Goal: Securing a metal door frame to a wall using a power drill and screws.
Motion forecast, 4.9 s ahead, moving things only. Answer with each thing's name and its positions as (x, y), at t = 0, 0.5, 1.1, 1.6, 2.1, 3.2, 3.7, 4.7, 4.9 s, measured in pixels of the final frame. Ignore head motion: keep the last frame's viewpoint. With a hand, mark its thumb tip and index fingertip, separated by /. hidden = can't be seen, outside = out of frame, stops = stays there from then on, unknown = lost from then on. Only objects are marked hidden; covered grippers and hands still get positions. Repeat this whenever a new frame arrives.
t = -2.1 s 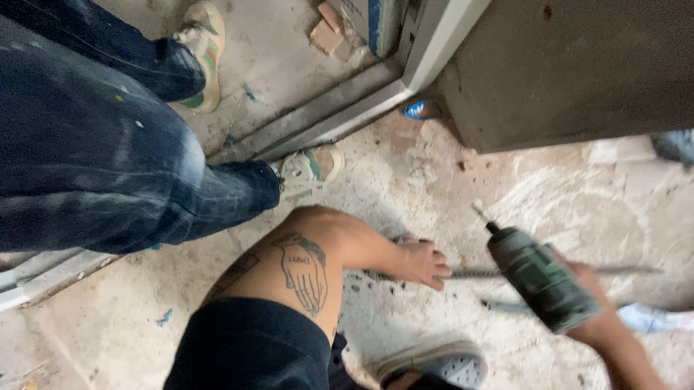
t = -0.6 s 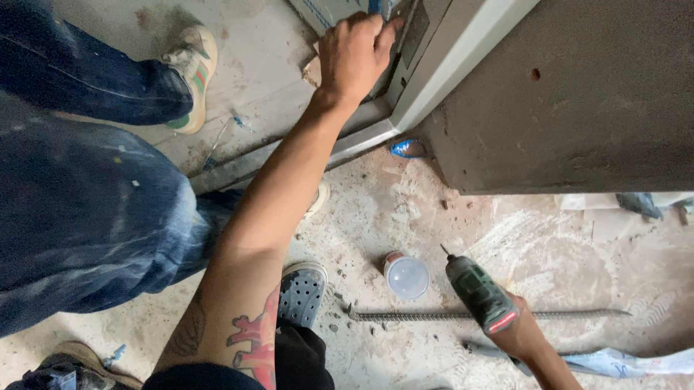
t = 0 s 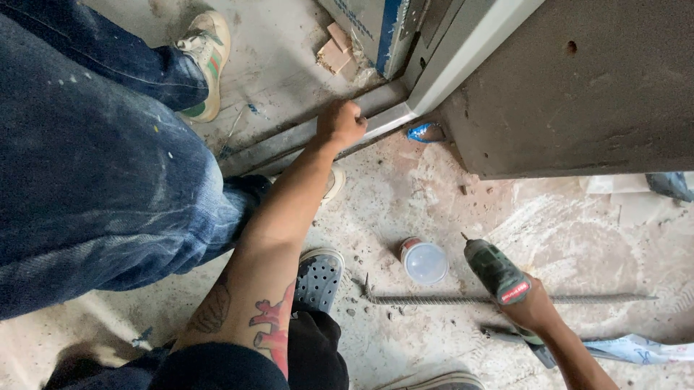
green cordless impact driver: (501, 280) (495, 280) (493, 279) (493, 276) (493, 278) (494, 279) (506, 277) outside outside
left hand: (367, 122)/(360, 113) (356, 121)/(347, 127) (359, 121)/(347, 126) (359, 122)/(350, 130) (383, 83)/(364, 100) (417, 88)/(392, 109) outside outside outside
right hand: (501, 294)/(506, 293) (493, 292)/(499, 292) (491, 293)/(499, 292) (491, 293)/(495, 289) (490, 293)/(495, 287) (490, 292)/(490, 282) (491, 276)/(491, 277) outside outside

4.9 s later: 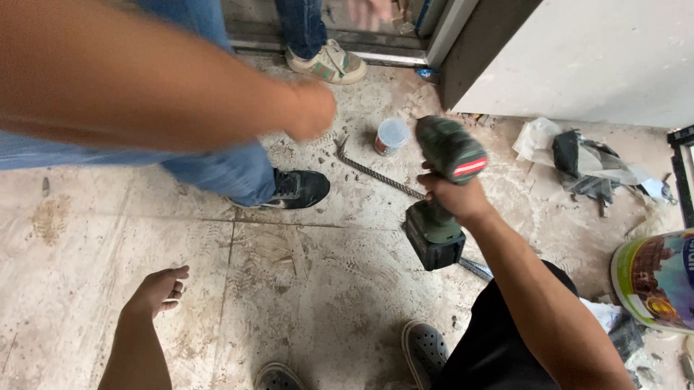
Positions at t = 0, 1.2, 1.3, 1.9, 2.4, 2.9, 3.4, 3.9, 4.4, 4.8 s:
green cordless impact driver: (447, 182) (524, 175) (527, 176) (508, 156) (505, 157) (502, 155) (499, 157) (499, 157) (500, 164) (510, 167)
left hand: (186, 268)/(190, 278) (155, 269)/(160, 273) (149, 267)/(157, 272) (165, 258)/(167, 264) (171, 254)/(174, 259) (173, 251)/(176, 257) (174, 251)/(176, 256) (175, 252)/(175, 258) (175, 250)/(177, 253) (172, 248)/(176, 249)
right hand: (420, 179)/(424, 175) (490, 167)/(504, 161) (491, 166)/(506, 160) (474, 146)/(489, 142) (472, 145)/(487, 141) (466, 146)/(482, 141) (466, 148)/(481, 143) (464, 145)/(472, 141) (471, 151)/(485, 147) (483, 145)/(497, 147)

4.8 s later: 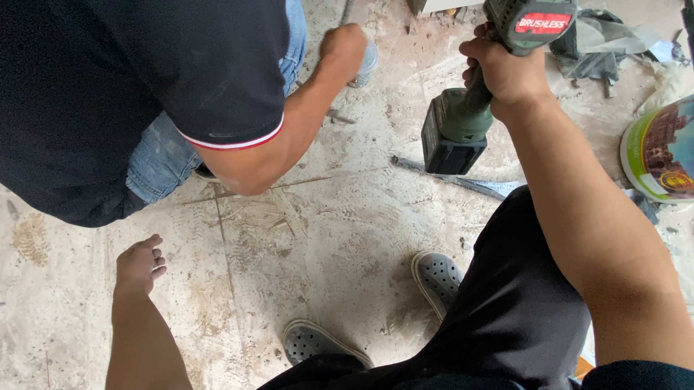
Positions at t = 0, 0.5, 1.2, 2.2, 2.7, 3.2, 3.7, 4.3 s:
green cordless impact driver: (499, 63) (507, 58) (481, 10) (419, 8) (438, 31) (458, 22) outside outside
small plastic tub of screws: (365, 63) (365, 63) (365, 63) (371, 50) (384, 91) (384, 81) (374, 84) (374, 84)
round clear plastic lid: (368, 56) (368, 56) (368, 56) (379, 42) (388, 81) (383, 65) (332, 63) (327, 67)
left hand: (157, 240)/(163, 240) (160, 224)/(164, 224) (178, 238)/(179, 253) (383, 66)/(368, 33) (376, 102)/(397, 76) (386, 80)/(397, 65) (327, 53)/(332, 48) (373, 83)/(385, 80)
right hand: (464, 43)/(480, 41) (476, 34)/(498, 37) outside (409, 28)/(415, 14) (419, 52)/(413, 38) (427, 34)/(430, 15) (421, 4)/(418, 12) (419, 4)/(421, 19)

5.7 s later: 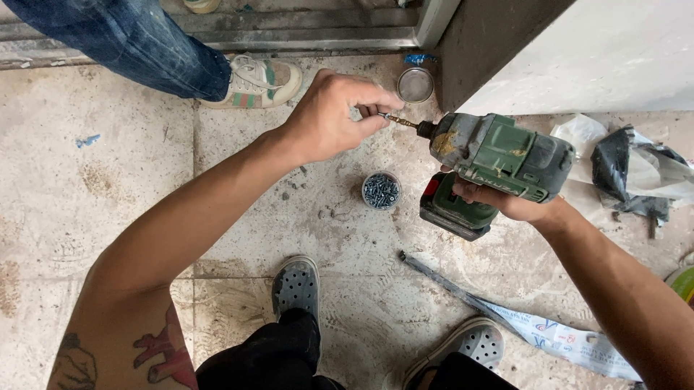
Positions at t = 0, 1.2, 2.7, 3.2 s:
green cordless impact driver: (493, 165) (559, 206) (397, 107) (390, 98)
round clear plastic lid: (415, 85) (446, 73) (333, 90) (333, 90)
small silver screw: (384, 115) (486, 134) (430, 24) (417, 13)
left hand: (391, 121)/(402, 104) (412, 115)/(412, 108) (332, 34)/(331, 38) (314, 35)/(312, 39)
right hand: (457, 190)/(459, 180) (538, 231)/(539, 207) (392, 97)/(394, 92) (386, 94)/(388, 83)

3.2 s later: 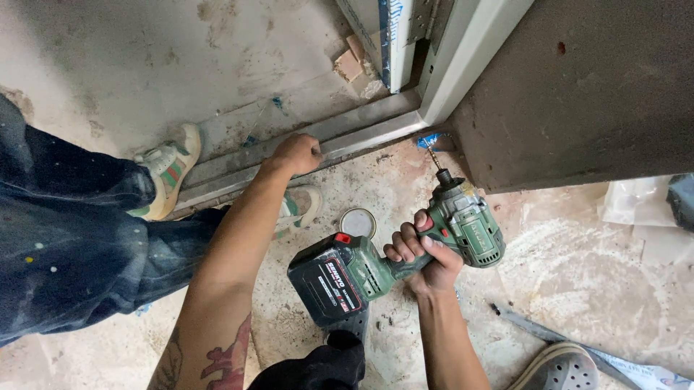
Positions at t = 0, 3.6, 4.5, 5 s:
green cordless impact driver: (428, 243) (448, 229) (454, 229) (456, 230)
small silver screw: (429, 148) (464, 139) (473, 145) (477, 140)
left hand: (321, 156)/(319, 156) (421, 25)/(384, 1) (417, 29)/outside (416, 35)/outside
right hand: (423, 241)/(421, 224) (441, 222)/(443, 212) (448, 225)/(449, 215) (450, 225)/(453, 214)

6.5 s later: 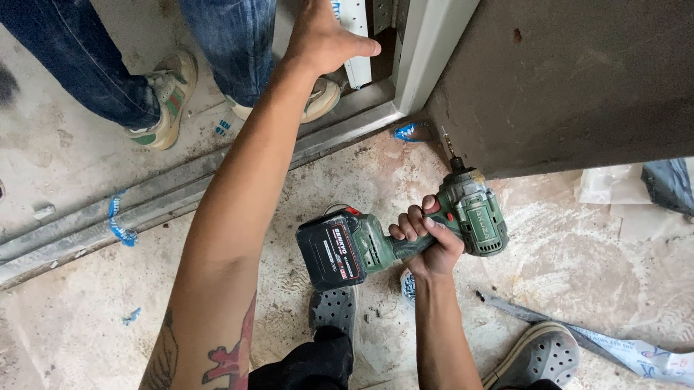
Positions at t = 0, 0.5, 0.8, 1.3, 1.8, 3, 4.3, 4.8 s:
green cordless impact driver: (432, 227) (440, 223) (444, 231) (531, 288) (587, 307) (557, 316) stops
small plastic tub of screws: (409, 285) (409, 285) (400, 285) (388, 285) (407, 313) (388, 302) stops
small silver screw: (444, 131) (458, 128) hidden hidden hidden hidden hidden hidden
left hand: (378, 47)/outside (369, 85)/(351, 53) (352, 143)/(351, 112) (414, 273)/(364, 236) (400, 323)/(386, 275) (351, 350)/(323, 329) (353, 347)/(329, 327) (353, 348)/(328, 327)
right hand: (427, 223)/(427, 210) (434, 219)/(438, 206) (439, 229)/(441, 215) (501, 305)/(488, 288) (555, 322)/(538, 301) (536, 318)/(510, 307) (534, 325)/(506, 316) (536, 328)/(509, 312)

